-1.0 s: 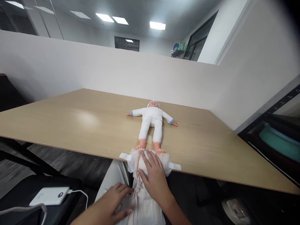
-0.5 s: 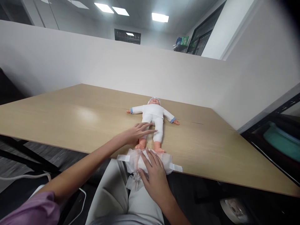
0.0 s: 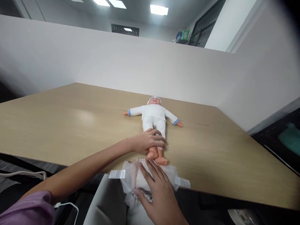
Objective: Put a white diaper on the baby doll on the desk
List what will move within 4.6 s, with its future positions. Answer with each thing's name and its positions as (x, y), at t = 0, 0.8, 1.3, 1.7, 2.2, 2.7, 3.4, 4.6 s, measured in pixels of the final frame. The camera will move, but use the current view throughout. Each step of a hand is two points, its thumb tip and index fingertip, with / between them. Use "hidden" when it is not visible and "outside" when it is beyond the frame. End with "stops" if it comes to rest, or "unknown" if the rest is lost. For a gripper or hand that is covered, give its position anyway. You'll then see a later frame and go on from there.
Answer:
baby doll in white outfit: (154, 116) (158, 112) (154, 110) (154, 112) (152, 114) (152, 114) (152, 118) (152, 118)
white diaper: (145, 191) (151, 149) (150, 135) (151, 137) (151, 137) (151, 137) (151, 136) (151, 128)
left hand: (155, 152)/(163, 150) (167, 113)/(170, 108) (165, 112)/(166, 107) (161, 127)/(166, 119) (134, 141)/(141, 133) (133, 140)/(143, 135) (140, 143)/(143, 138) unknown
right hand: (138, 191)/(139, 165) (144, 132)/(145, 123) (152, 120)/(152, 118) (160, 128)/(163, 115) (168, 140)/(162, 141) (170, 142)/(162, 141) (162, 148)/(156, 139) (166, 121)/(167, 122)

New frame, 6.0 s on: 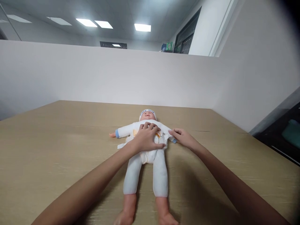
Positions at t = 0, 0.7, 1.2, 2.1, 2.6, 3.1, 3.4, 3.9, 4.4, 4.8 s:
left hand: (165, 147)/(160, 134) (159, 140)/(159, 125) (128, 143)/(127, 141) (135, 130)/(132, 137) (136, 133)/(136, 129) (135, 140)/(135, 140) (141, 170)/(140, 167) (145, 161)/(137, 163) (142, 160)/(140, 160) (142, 160)/(138, 156)
right hand: (168, 131)/(172, 138) (157, 141)/(151, 132) (157, 144)/(152, 131) (131, 140)/(132, 129) (141, 132)/(137, 127) (144, 141)/(137, 141) (155, 169)/(155, 170) (152, 164)/(154, 164) (150, 167)/(150, 162) (151, 163)/(153, 159)

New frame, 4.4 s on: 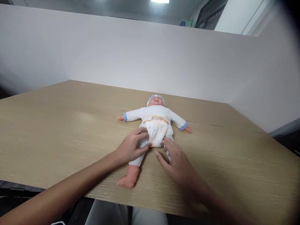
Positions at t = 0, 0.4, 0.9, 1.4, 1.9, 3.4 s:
left hand: (151, 144)/(149, 143) (151, 144)/(146, 140) (152, 144)/(148, 137) (152, 139)/(154, 136) (150, 135)/(151, 136) (139, 118)/(140, 108)
right hand: (158, 152)/(158, 147) (159, 148)/(162, 145) (163, 146)/(162, 145) (164, 143)/(165, 141) (164, 141)/(165, 144) (177, 123)/(179, 112)

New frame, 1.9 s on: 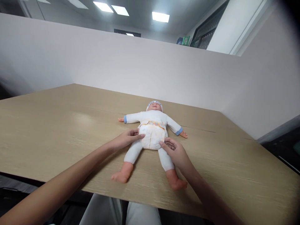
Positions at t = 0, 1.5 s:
left hand: (147, 135)/(148, 137) (137, 121)/(139, 112)
right hand: (159, 141)/(161, 145) (172, 127)/(174, 117)

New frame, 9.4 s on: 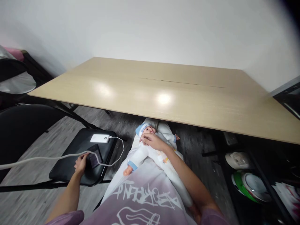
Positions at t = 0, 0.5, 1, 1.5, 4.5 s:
white diaper: (170, 164) (170, 164) (173, 162) (175, 162) (169, 131)
left hand: (90, 153)/(87, 155) (94, 158)/(89, 157) (108, 183)/(102, 194) (169, 158)/(172, 150) (179, 170)/(177, 164)
right hand: (142, 139)/(140, 142) (147, 137)/(145, 142) (173, 146)/(171, 146) (175, 142)/(172, 137) (188, 137)/(187, 139)

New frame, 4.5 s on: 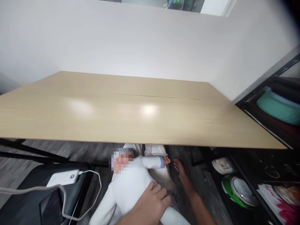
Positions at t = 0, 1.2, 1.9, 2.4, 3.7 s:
baby doll in white outfit: (140, 195) (148, 166) (147, 130) (146, 103) (146, 92)
left hand: (171, 213)/(168, 203) (117, 158)/(116, 142) (125, 121)/(121, 116) (129, 97)/(125, 93) (120, 93)/(118, 92)
right hand: (176, 156)/(175, 158) (167, 142)/(165, 135) (170, 122)/(171, 119) (164, 100)/(164, 98) (167, 95)/(168, 93)

